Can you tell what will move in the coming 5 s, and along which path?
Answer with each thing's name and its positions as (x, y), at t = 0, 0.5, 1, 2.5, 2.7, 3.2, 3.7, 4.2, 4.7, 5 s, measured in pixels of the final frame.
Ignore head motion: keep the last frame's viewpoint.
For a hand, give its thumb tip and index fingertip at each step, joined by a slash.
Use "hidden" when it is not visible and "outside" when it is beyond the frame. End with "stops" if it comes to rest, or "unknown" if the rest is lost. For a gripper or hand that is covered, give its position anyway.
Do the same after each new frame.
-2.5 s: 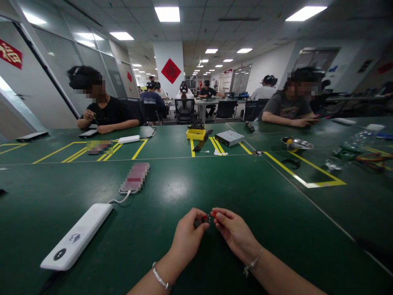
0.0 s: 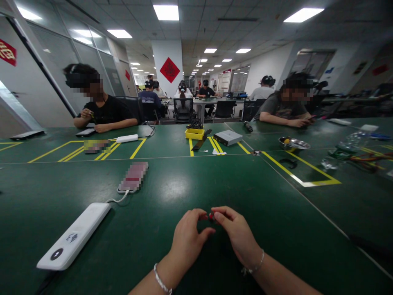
small red plastic cap: (211, 216) (270, 203) (298, 198) hidden hidden (295, 197) (271, 202) (245, 207) (216, 214) (212, 218)
left hand: (208, 227)/(206, 218) (198, 219)/(198, 209) (198, 221)/(199, 211) (202, 228)/(206, 215) (202, 228)/(207, 215) (207, 231)/(210, 226) (204, 221)/(205, 222) (203, 217)/(204, 223) (202, 219)/(205, 212) (203, 220)/(207, 215)
right hand: (214, 211)/(212, 209) (297, 195)/(294, 197) (302, 195)/(298, 195) (298, 199)/(292, 197) (291, 194)/(288, 193) (206, 223)/(206, 227) (281, 195)/(283, 191) (255, 196)/(252, 195) (217, 210)/(217, 210) (211, 223)/(212, 213)

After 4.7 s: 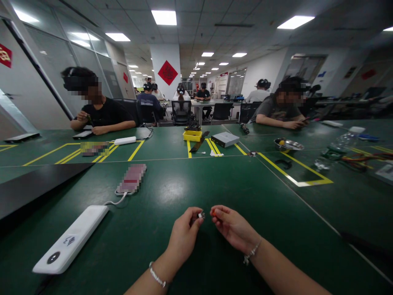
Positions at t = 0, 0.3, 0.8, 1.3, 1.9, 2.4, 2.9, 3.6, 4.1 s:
small red plastic cap: (213, 213) (209, 217) (209, 214) (206, 216) hidden hidden hidden (290, 198) (290, 198)
small black and silver switch: (201, 215) (203, 217) (204, 218) (203, 217) (231, 199) (248, 187) (288, 196) (291, 198) hidden
left hand: (200, 219)/(203, 213) (201, 221)/(205, 216) (202, 222)/(206, 217) (202, 220)/(204, 215) (203, 223)/(204, 218) (194, 216)/(192, 205) (194, 221)/(194, 210) (199, 224)/(199, 208) (199, 226)/(200, 210)
right hand: (214, 210)/(215, 210) (209, 223)/(210, 214) (211, 219)/(207, 214) (208, 216)/(203, 211) (210, 217)/(203, 213) (250, 186)/(250, 185) (290, 194)/(289, 197) (204, 229)/(198, 210) (263, 189)/(270, 182)

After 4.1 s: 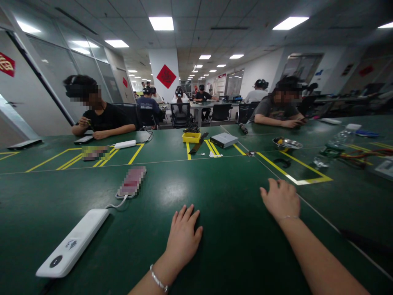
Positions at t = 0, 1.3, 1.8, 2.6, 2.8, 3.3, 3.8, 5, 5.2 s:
small red plastic cap: (288, 196) (288, 196) (288, 196) (234, 202) (211, 213) (212, 215) (210, 214) (213, 225) (214, 227)
small black and silver switch: hidden (210, 215) (201, 217) (201, 215) (202, 216) (200, 215) (201, 216) (209, 227) (210, 228)
left hand: (199, 227)/(200, 212) (206, 232)/(204, 216) (200, 223)/(201, 225) (199, 217)/(204, 223) (201, 221)/(205, 218) (198, 216)/(200, 230) (200, 221)/(204, 216) (209, 231)/(213, 223) (209, 232)/(213, 223)
right hand: (262, 188)/(269, 181) (212, 212)/(215, 211) (247, 194)/(247, 187) (235, 197)/(236, 197) (213, 213)/(215, 210) (213, 208)/(212, 213) (211, 211)/(210, 214) (216, 224)/(205, 229) (216, 225)/(207, 231)

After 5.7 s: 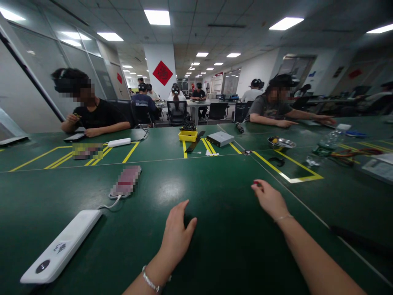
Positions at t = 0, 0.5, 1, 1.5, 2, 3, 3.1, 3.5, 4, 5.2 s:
small red plastic cap: (254, 187) (269, 191) (287, 196) (287, 196) (287, 196) (287, 196) (287, 196) (262, 197) (231, 198) (200, 214)
small black and silver switch: (255, 184) (287, 194) (286, 194) (286, 194) (256, 202) (198, 217) (196, 213) (195, 214) (193, 213) (197, 215)
left hand: (192, 219)/(189, 202) (194, 223)/(192, 209) (195, 225)/(197, 208) (198, 227)/(198, 211) unknown
right hand: (253, 187)/(253, 184) (280, 193)/(286, 192) (199, 233)/(193, 211) (277, 189)/(288, 190) (287, 194)/(286, 192) (225, 201)/(223, 190) (252, 188)/(254, 179) (283, 196)/(277, 194) (231, 198)/(229, 195) (203, 213)/(197, 210)

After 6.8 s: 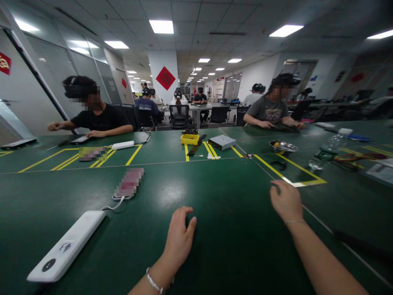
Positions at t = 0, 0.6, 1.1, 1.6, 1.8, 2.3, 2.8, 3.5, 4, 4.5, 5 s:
small red plastic cap: hidden (288, 199) (288, 199) (288, 199) (288, 199) (288, 199) hidden hidden (205, 217) stops
small black and silver switch: hidden (290, 200) hidden hidden hidden (199, 223) (194, 218) (195, 216) (195, 216) (199, 218) (201, 219)
left hand: (192, 219)/(192, 211) (200, 235)/(204, 218) (200, 235)/(204, 218) (200, 235)/(204, 218) (202, 234)/(202, 216) (200, 226)/(200, 226) (196, 220)/(196, 218) (195, 218)/(197, 216) (196, 220)/(196, 215) (197, 219)/(200, 220) (200, 224)/(202, 220)
right hand: (273, 188)/(269, 183) (225, 207)/(219, 199) (289, 196)/(291, 196) (283, 192)/(281, 192) (241, 195)/(238, 195) (232, 199)/(232, 194) (288, 202)/(282, 200) (271, 197)/(268, 199) (206, 214)/(204, 217) (207, 214)/(206, 222) (204, 219)/(203, 214)

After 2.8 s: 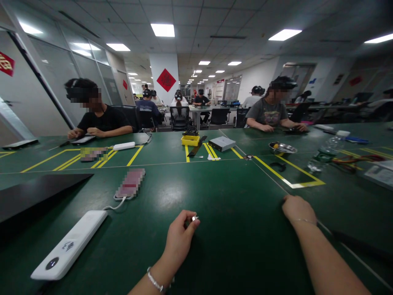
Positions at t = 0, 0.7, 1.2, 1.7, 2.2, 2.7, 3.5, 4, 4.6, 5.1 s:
small red plastic cap: hidden hidden (206, 216) (207, 217) (205, 217) (201, 215) (202, 217) hidden hidden (283, 198)
small black and silver switch: (195, 218) (195, 216) (196, 216) (199, 218) (202, 219) (199, 217) hidden hidden hidden (285, 198)
left hand: (197, 220)/(196, 218) (195, 218)/(197, 216) (196, 220)/(196, 215) (198, 219)/(200, 220) (200, 223)/(202, 220) (197, 222)/(198, 217) (202, 227)/(203, 218) (200, 225)/(199, 212) stops
right hand: (287, 203)/(282, 201) (270, 198)/(267, 199) (206, 214)/(205, 217) (207, 214)/(206, 221) (205, 218)/(203, 214) (206, 218)/(199, 212) (203, 216)/(201, 212) (283, 192)/(281, 192) (289, 198)/(285, 198) (240, 195)/(236, 187)

